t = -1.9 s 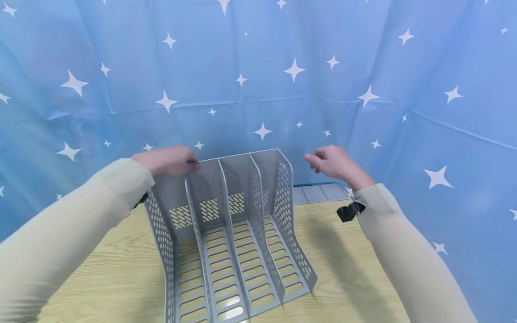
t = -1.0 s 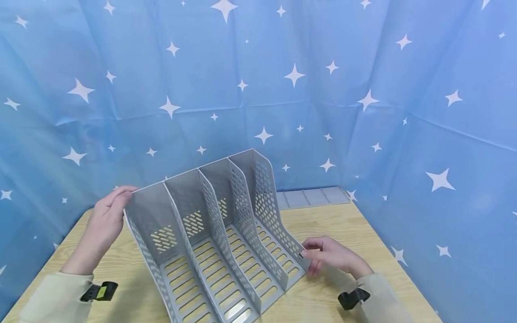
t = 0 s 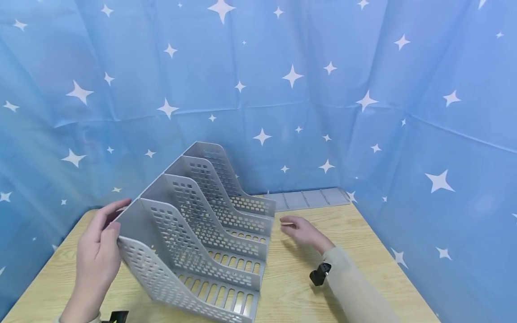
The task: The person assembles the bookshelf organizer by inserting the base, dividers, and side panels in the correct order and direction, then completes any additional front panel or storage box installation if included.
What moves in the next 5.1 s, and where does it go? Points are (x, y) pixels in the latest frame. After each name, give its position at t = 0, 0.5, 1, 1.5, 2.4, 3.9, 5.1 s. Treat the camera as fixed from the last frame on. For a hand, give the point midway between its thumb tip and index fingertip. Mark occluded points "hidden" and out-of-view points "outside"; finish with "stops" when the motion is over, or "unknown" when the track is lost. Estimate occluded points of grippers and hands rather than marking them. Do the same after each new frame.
long gray front panel: (305, 198) (305, 198) (305, 198) (302, 200) (302, 268) (291, 237) (282, 225)
left hand: (125, 208) (136, 226) (141, 225) (144, 222) (146, 217) (170, 191) (170, 192)
right hand: (288, 223) (301, 229) (301, 218) (300, 223) (309, 232) (296, 214) (284, 209)

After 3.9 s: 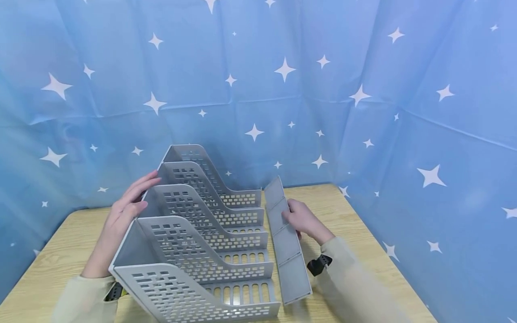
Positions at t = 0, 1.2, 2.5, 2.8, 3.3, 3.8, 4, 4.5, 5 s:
long gray front panel: (286, 239) (280, 233) (279, 232) (282, 233) (280, 234) (277, 235) (275, 235) stops
right hand: (289, 211) (277, 206) (277, 204) (279, 204) (278, 206) (278, 207) (276, 206) (274, 212) (274, 211)

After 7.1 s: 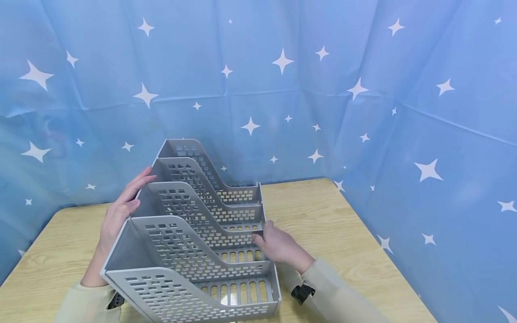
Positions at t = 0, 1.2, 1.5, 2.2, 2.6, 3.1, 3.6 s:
gray slotted file organizer: (195, 240) (196, 240) (195, 240) (210, 228) (218, 226) (228, 218) (230, 217)
long gray front panel: (268, 244) (267, 246) (267, 247) (277, 248) (280, 259) (257, 273) (247, 276)
left hand: (152, 189) (153, 190) (154, 190) (149, 180) (148, 220) (163, 191) (181, 231)
right hand: (265, 233) (255, 207) (256, 207) (284, 214) (297, 206) (309, 229) (307, 238)

